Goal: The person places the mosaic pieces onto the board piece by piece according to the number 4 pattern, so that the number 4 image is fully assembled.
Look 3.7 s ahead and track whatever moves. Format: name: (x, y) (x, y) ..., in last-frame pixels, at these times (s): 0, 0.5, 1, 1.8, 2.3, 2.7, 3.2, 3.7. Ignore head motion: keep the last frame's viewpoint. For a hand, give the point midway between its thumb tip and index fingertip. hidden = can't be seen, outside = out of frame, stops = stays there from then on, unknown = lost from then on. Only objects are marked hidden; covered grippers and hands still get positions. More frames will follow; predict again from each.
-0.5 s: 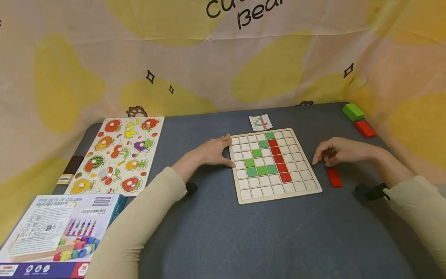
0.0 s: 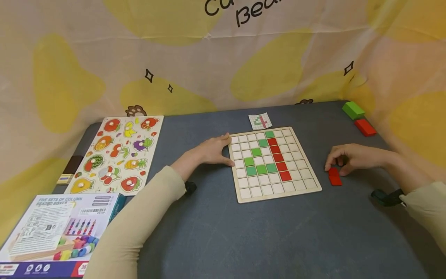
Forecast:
red square mosaic tile: (333, 172) (322, 165) (304, 168) (289, 186) stops
red square mosaic tile: (335, 181) (335, 181) (335, 181) (335, 181) (335, 181) (334, 182) (314, 158) hidden
right hand: (332, 174) (322, 164) (303, 169) (289, 186) (321, 174) (332, 182) (312, 160) unknown

